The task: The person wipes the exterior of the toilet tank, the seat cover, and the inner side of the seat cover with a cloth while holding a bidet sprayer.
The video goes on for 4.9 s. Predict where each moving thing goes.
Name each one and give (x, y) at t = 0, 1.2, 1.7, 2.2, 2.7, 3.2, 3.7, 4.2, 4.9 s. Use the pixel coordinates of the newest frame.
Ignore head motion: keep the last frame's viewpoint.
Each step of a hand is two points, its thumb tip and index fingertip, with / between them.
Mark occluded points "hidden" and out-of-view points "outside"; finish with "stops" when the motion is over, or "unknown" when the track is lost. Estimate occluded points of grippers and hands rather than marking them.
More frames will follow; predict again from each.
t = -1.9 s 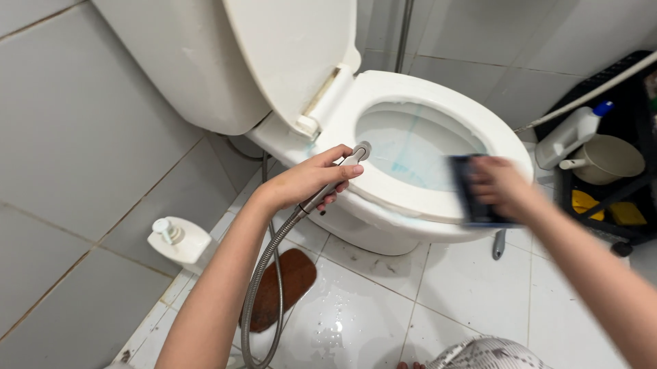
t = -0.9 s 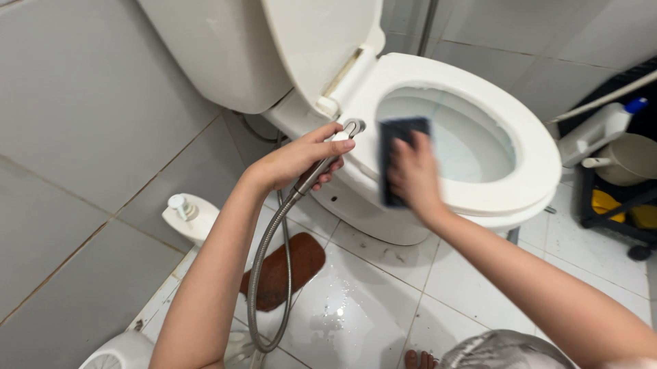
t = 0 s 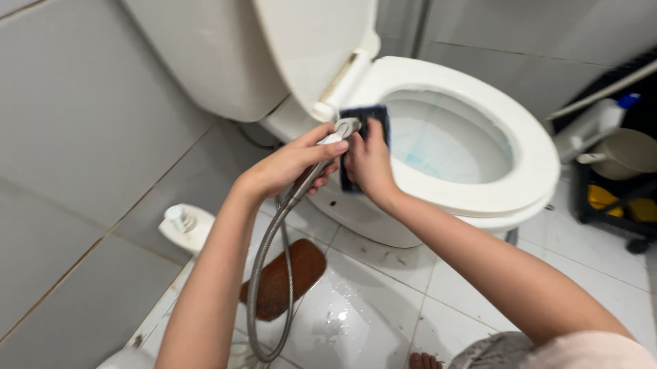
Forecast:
metal bidet sprayer with hose: (325, 152) (373, 118) (373, 117) (372, 118) (360, 116) (348, 119) (335, 121) (393, 157) (382, 159)
dark scrub pad with handle: (364, 147) (435, 70) (488, 95) (506, 117) (474, 88) (436, 175) (442, 175) (510, 202) (427, 192)
left hand: (344, 143)/(348, 142) (395, 105)/(391, 118) (395, 101)/(390, 112) (395, 102)/(388, 116) (386, 99)/(379, 112) (369, 101)/(366, 109) (358, 102)/(356, 109) (419, 150)/(410, 144) (409, 149)/(400, 146)
right hand: (355, 137)/(365, 120) (419, 46)/(421, 65) (481, 63)/(484, 78) (496, 105)/(501, 99) (445, 112)/(447, 102) (418, 145)/(423, 165) (423, 147)/(425, 161) (507, 185)/(508, 176) (395, 211)/(399, 189)

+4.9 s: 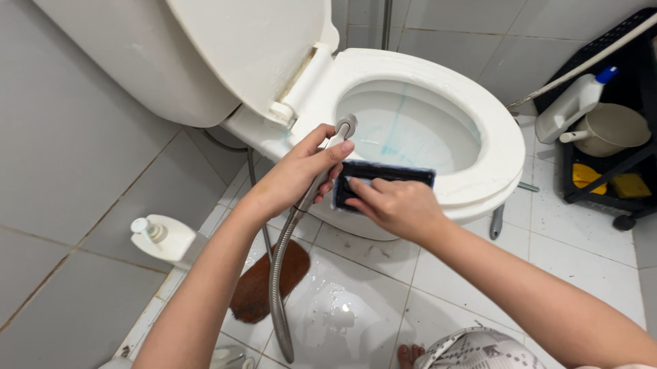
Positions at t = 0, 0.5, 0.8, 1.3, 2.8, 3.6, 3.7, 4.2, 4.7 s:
metal bidet sprayer with hose: (327, 156) (328, 157) (324, 153) (312, 152) (179, 115) (176, 87) (171, 80) (155, 90) (186, 96)
dark scrub pad with handle: (383, 186) (491, 160) (469, 142) (449, 151) hidden outside outside (264, 65) (281, 65)
white toilet seat ring: (411, 129) (411, 129) (411, 129) (401, 128) outside outside stops
left hand: (350, 145)/(349, 141) (351, 148)/(346, 147) (349, 141)/(344, 140) (334, 139)/(332, 137) (183, 85)/(203, 97) (181, 82)/(204, 69) (176, 80)/(196, 58) (153, 75)/(185, 73) (191, 81)/(217, 87)
right hand: (353, 207)/(355, 184) (486, 150)/(481, 138) (439, 184)/(438, 156) (435, 213)/(432, 172) outside outside outside (269, 41)/(266, 48) (278, 22)/(278, 28)

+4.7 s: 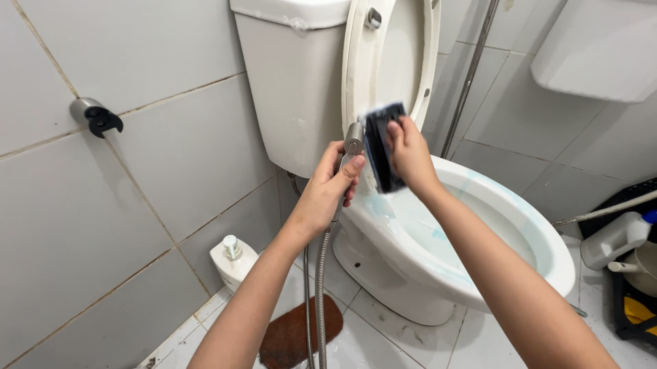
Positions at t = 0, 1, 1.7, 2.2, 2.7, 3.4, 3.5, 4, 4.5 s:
metal bidet sprayer with hose: (347, 162) (356, 152) (373, 151) (356, 151) (339, 161) (350, 163) stops
dark scrub pad with handle: (385, 148) (376, 112) (376, 141) (388, 145) (374, 155) (399, 163) (389, 166) (388, 141) (386, 148)
left hand: (361, 155)/(363, 159) (368, 141)/(367, 147) (384, 142)/(382, 146) (366, 141)/(369, 141) (332, 144)/(350, 137) (357, 154)/(360, 145) stops
right hand: (393, 121)/(389, 123) (387, 109)/(381, 113) (398, 135)/(389, 133) (397, 148)/(390, 144) (390, 148)/(384, 152) (393, 170)/(390, 164) (385, 182)/(384, 174) (380, 179)/(378, 167) (381, 169)/(380, 159)

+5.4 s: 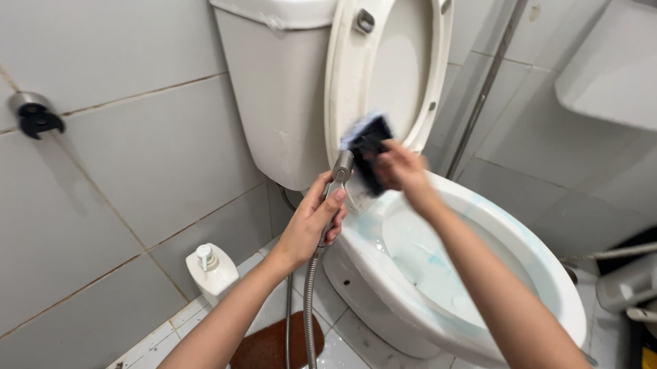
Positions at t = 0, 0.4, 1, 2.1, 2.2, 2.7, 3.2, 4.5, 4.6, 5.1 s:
metal bidet sprayer with hose: (335, 190) (327, 191) (335, 197) (357, 206) (357, 206) (357, 211) (355, 207) (368, 212) stops
dark scrub pad with handle: (370, 154) (396, 174) (379, 184) (392, 181) (388, 180) (405, 182) (398, 169) (429, 148) (435, 154) (447, 164)
left hand: (342, 191)/(347, 176) (335, 190)/(343, 176) (344, 195)/(348, 179) (369, 207)/(369, 191) (370, 206)/(370, 193) (370, 213)/(372, 202) (366, 211)/(367, 199) (380, 216)/(377, 204) (378, 211)/(377, 200) (381, 213)/(375, 198)
right hand: (387, 156)/(379, 151) (399, 185)/(393, 185) (390, 194)/(382, 187) (390, 199)/(384, 192) (385, 203)/(379, 195) (434, 161)/(422, 165) (427, 153)/(415, 159) (444, 120)/(435, 129) (440, 127)/(436, 138) (424, 144)/(429, 158)

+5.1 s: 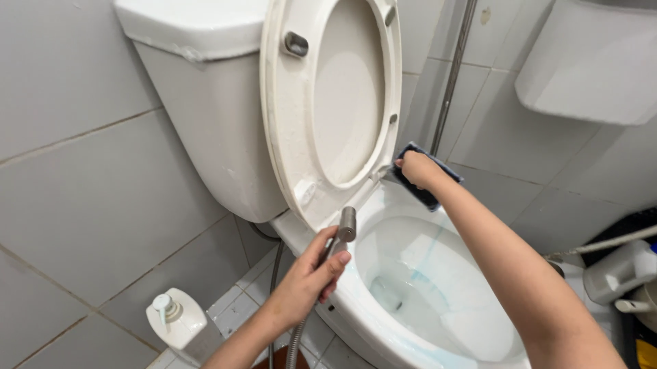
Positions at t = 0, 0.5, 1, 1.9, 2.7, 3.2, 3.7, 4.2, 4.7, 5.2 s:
metal bidet sprayer with hose: (338, 246) (340, 248) (342, 247) (335, 237) (334, 230) (337, 232) (343, 234) (339, 229) (330, 230) (327, 234)
dark scrub pad with handle: (425, 175) (419, 147) (418, 159) (380, 169) (409, 141) (420, 117) (406, 87) (397, 44) (370, 3) (349, 10)
left hand: (348, 251)/(344, 230) (351, 253)/(348, 230) (354, 252)/(351, 230) (346, 245)/(346, 225) (345, 235)/(343, 217) (348, 237)/(346, 222) (353, 243)/(351, 228) (346, 239)/(344, 217) (338, 239)/(336, 219) (338, 242)/(340, 219)
right hand: (399, 157)/(406, 171) (400, 157)/(400, 149) (398, 171)/(399, 156) (391, 139)/(385, 147) (439, 109)/(424, 127) (421, 89)/(428, 97) (402, 52)/(412, 60) outside/(401, 15) outside outside

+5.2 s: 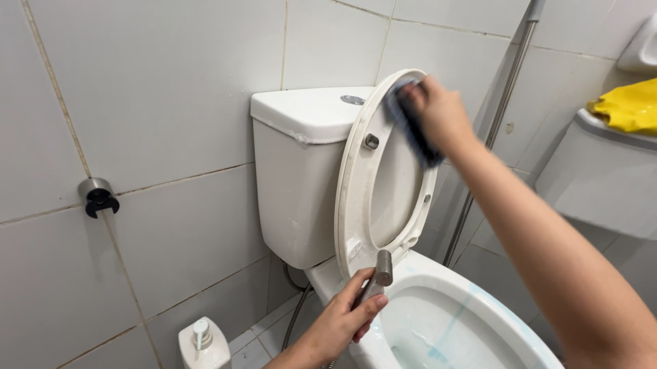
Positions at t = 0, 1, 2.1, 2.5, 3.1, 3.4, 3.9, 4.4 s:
metal bidet sprayer with hose: (373, 287) (355, 283) (336, 286) (322, 314) (321, 313) (327, 311) (335, 304) (331, 303)
dark scrub pad with handle: (414, 123) (384, 173) (388, 239) (411, 336) (404, 292) (387, 303) (400, 282) (369, 322)
left hand: (386, 295)/(382, 278) (364, 291)/(368, 273) (343, 289)/(350, 273) (332, 307)/(340, 299) (333, 302)/(342, 297) (340, 303)/(347, 298) (343, 302)/(349, 293) (341, 303)/(346, 291)
right hand: (411, 84)/(423, 95) (399, 141)/(403, 153) (396, 208)/(397, 219) (436, 305)/(423, 308) (422, 272)/(410, 281) (401, 279)/(393, 287) (422, 264)/(408, 273) (383, 292)/(372, 305)

